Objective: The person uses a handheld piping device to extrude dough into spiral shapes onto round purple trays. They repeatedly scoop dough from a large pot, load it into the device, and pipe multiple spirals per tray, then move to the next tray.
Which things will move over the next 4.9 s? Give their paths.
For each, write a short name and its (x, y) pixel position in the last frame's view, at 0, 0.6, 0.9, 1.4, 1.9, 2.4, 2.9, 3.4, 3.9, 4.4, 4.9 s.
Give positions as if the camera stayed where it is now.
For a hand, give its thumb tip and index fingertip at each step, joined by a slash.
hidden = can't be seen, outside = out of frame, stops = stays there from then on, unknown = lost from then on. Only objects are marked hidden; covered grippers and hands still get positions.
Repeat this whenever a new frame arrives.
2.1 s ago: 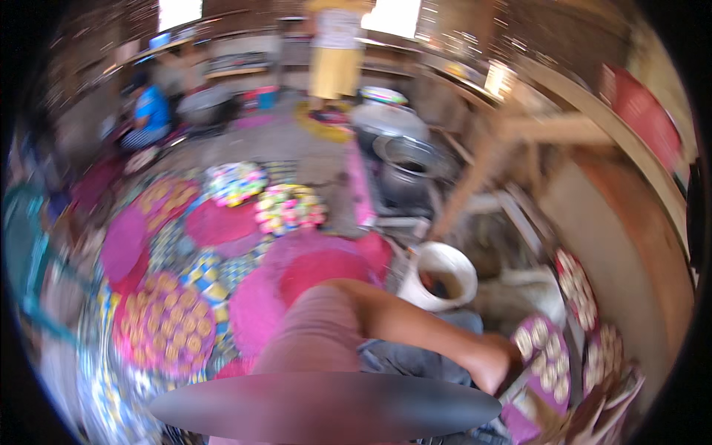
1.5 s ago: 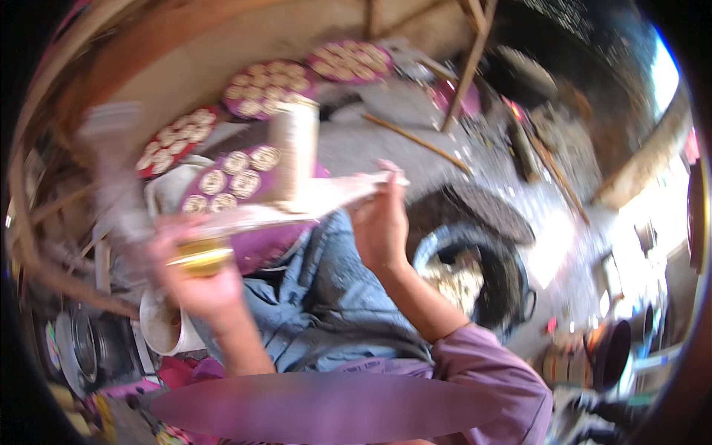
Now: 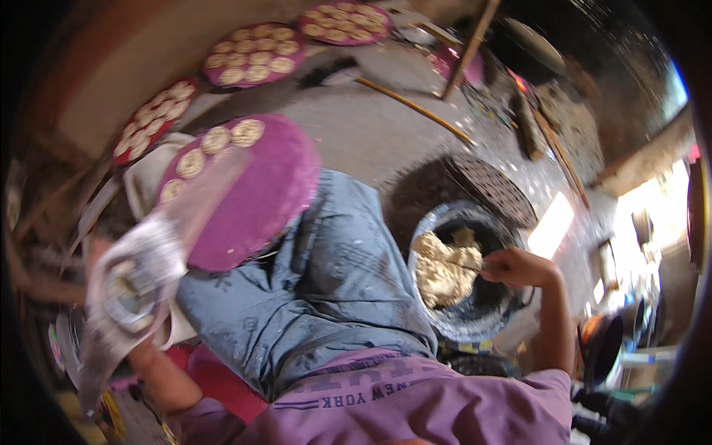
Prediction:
brass press cylinder with dark wooden handle: (131, 289) (171, 259) (162, 293) (131, 289) (129, 332) (120, 325) (132, 277) (118, 409) (123, 305) (195, 295) (238, 312)
plunger with pale wooden handle: hidden (126, 342) (147, 370) (158, 388) (168, 402) (164, 401) (158, 365) (169, 399) (228, 301) (205, 223) (196, 286)
dough spatula: (469, 268) (196, 240) (165, 310) (98, 315) (123, 340) (125, 319) (199, 250) hidden hidden hidden (388, 274)
left hand: (150, 276)/(108, 246) (160, 262)/(141, 252) (173, 295)/(143, 283) (144, 282)/(124, 280) (145, 337)/(117, 333) (115, 334)/(109, 334) (135, 284)/(121, 286) (115, 395)/(110, 390) (122, 303)/(135, 305) (219, 292)/(202, 275) (261, 313)/(241, 275)
right hand: (486, 277)/(481, 269) (229, 227)/(217, 206) (201, 288)/(168, 282) (132, 278)/(116, 269) (157, 275)/(122, 269) (174, 292)/(174, 285) (247, 236)/(247, 236) (357, 159)/(355, 161) (279, 214)/(254, 295) (200, 255)/(203, 186) (242, 341)/(203, 250)

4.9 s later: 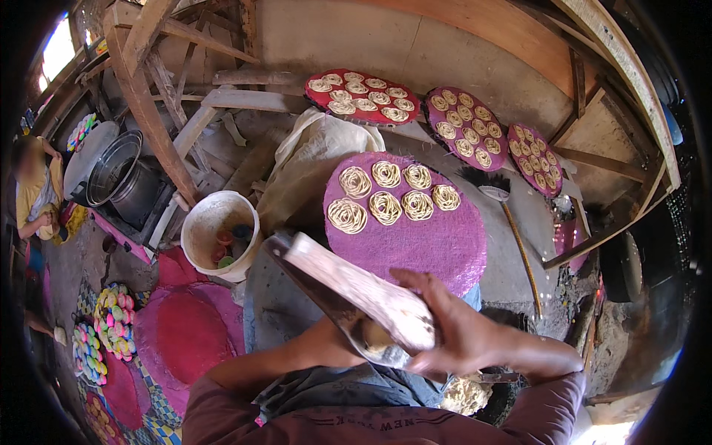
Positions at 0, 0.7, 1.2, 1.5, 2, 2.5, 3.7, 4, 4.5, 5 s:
brass press cylinder with dark wooden handle: (367, 337) (391, 261) (383, 286) (402, 223) (381, 225) (391, 233) (373, 220) (422, 214) (443, 215) (445, 220)
plunger with pale wooden handle: (380, 303) (437, 222) (441, 239) (441, 191) (403, 192) (412, 201) (390, 186) (443, 188) (457, 193) (458, 199)
left hand: (390, 352)/(401, 315) (310, 118)/(349, 103) (299, 105)/(379, 95) (324, 92)/(380, 91) (289, 117)/(319, 113) (295, 121)/(326, 123) (252, 109)/(270, 110) (339, 112)/(374, 118) (354, 116)/(379, 121) (370, 122)/(390, 132)
right hand: (406, 378)/(402, 277) (493, 251)/(440, 279) (504, 268)/(408, 319) (488, 205)/(435, 257) (450, 213)/(436, 235) (459, 220)/(446, 260) (431, 205)/(392, 224) (476, 210)/(457, 232) (491, 205)/(491, 254) (493, 219)/(490, 263)

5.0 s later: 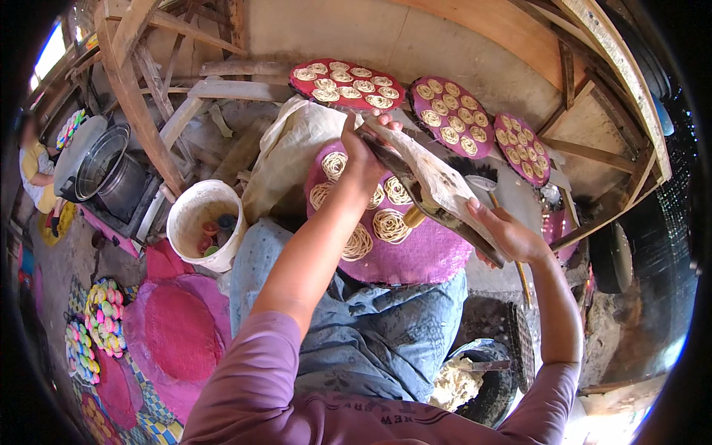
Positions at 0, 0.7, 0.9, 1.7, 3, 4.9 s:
brass press cylinder with dark wooden handle: (428, 202) (406, 188) (392, 187) (423, 233) (390, 221) (449, 234)
plunger with pale wooden handle: (441, 181) (418, 163) (417, 165) (442, 209) (407, 195) (466, 211)
left hand: (353, 107)/(372, 117) (314, 96)/(326, 104) (297, 69)/(312, 83) (331, 119)/(360, 127) (286, 112)/(298, 130) (381, 133)/(383, 152)
right hand: (477, 201)/(475, 247) (418, 203)/(404, 206) (457, 182)/(419, 202) (483, 223)/(478, 274) (410, 244)/(397, 240) (476, 221)/(443, 237)

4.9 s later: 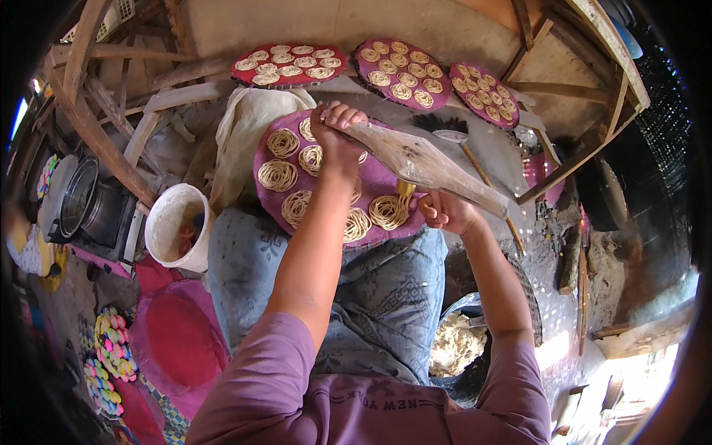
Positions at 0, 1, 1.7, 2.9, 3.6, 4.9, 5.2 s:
brass press cylinder with dark wooden handle: (407, 187) (208, 327) (243, 324) (451, 294) (521, 208) (551, 215) (544, 189)
plunger with pale wooden handle: (421, 160) (255, 335) (250, 305) (528, 355) (514, 292) (569, 275) (558, 256)
dough spatula: (475, 322) (475, 322) (475, 322) (475, 322) (463, 320) (521, 322) (517, 352)
left hand: (318, 100)/(321, 118) (137, 267)/(193, 323) (154, 280)/(190, 250) (450, 307)/(453, 294) (537, 192)/(525, 202) (567, 206)/(558, 200) (562, 203)/(568, 182)
right hand: (436, 170)/(404, 192) (428, 188)/(417, 190) (294, 321)/(301, 311) (573, 315)/(576, 310) (463, 319)/(466, 319) (502, 334)/(505, 319) (510, 366)/(505, 356)

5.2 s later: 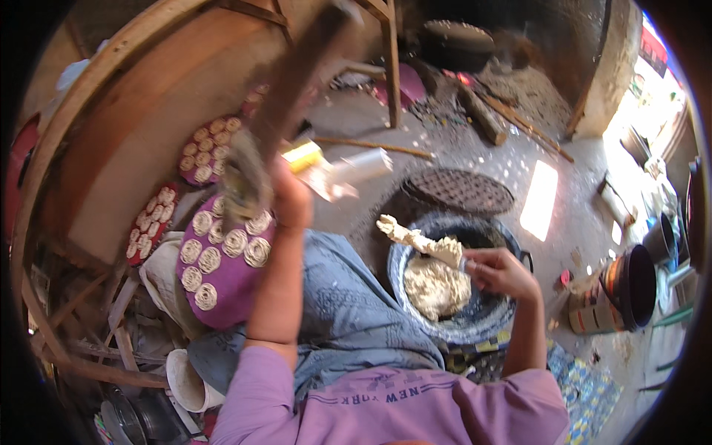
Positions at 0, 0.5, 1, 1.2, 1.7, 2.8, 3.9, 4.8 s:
brass press cylinder with dark wooden handle: (254, 167) (275, 148) (371, 199) (391, 185) (418, 176) (324, 113) (189, 348) (194, 342)
plunger with pale wooden handle: (339, 176) (301, 173) (270, 171) (288, 170) (293, 173) hidden (207, 280) (166, 307)
dough spatula: (447, 255) (450, 262) (453, 269) (484, 237) (458, 184) (455, 271) hidden hidden
left hand: (284, 149)/(269, 134) (289, 152)/(269, 125) (359, 178)/(354, 171) (380, 172)/(373, 164) (400, 172)/(397, 159) (332, 125)/(319, 102) (193, 334)/(177, 333) (203, 336)/(189, 327)
right hand: (466, 265)/(458, 260) (450, 266)/(452, 267) (466, 279)/(464, 270) (500, 252)/(482, 246) (476, 201)/(457, 176) (467, 267)/(470, 268) (223, 271)/(220, 303) (195, 349)/(159, 273)

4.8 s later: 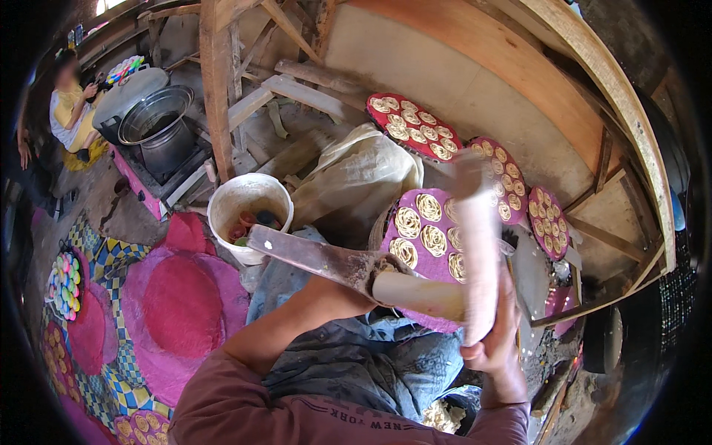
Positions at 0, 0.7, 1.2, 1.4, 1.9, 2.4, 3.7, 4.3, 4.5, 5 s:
brass press cylinder with dark wooden handle: (376, 278) (384, 327) (415, 346) (469, 291) (475, 263) (482, 255) (429, 255) (330, 300) (337, 302) (335, 308)
plunger with pale wooden handle: (469, 284) (420, 296) (471, 327) (524, 275) (501, 243) (507, 239) (450, 241) (365, 330) (368, 332) (367, 335)
left hand: (398, 297)/(396, 269) (403, 349)/(422, 324) (411, 280)/(446, 251) (464, 132)/(514, 165) (438, 156)/(464, 165) (443, 142)/(465, 151) (364, 105)/(375, 124) (310, 210)/(324, 309) (321, 220)/(333, 317) (318, 227)/(330, 323)
right hand: (454, 354)/(497, 258) (431, 357)/(457, 278) (493, 364)/(421, 373) (546, 307)/(468, 329) (524, 256)/(496, 277) (530, 260)/(501, 277) (458, 272)/(453, 253) (452, 263)/(450, 259) (455, 265)/(452, 261) (451, 277)/(443, 271)

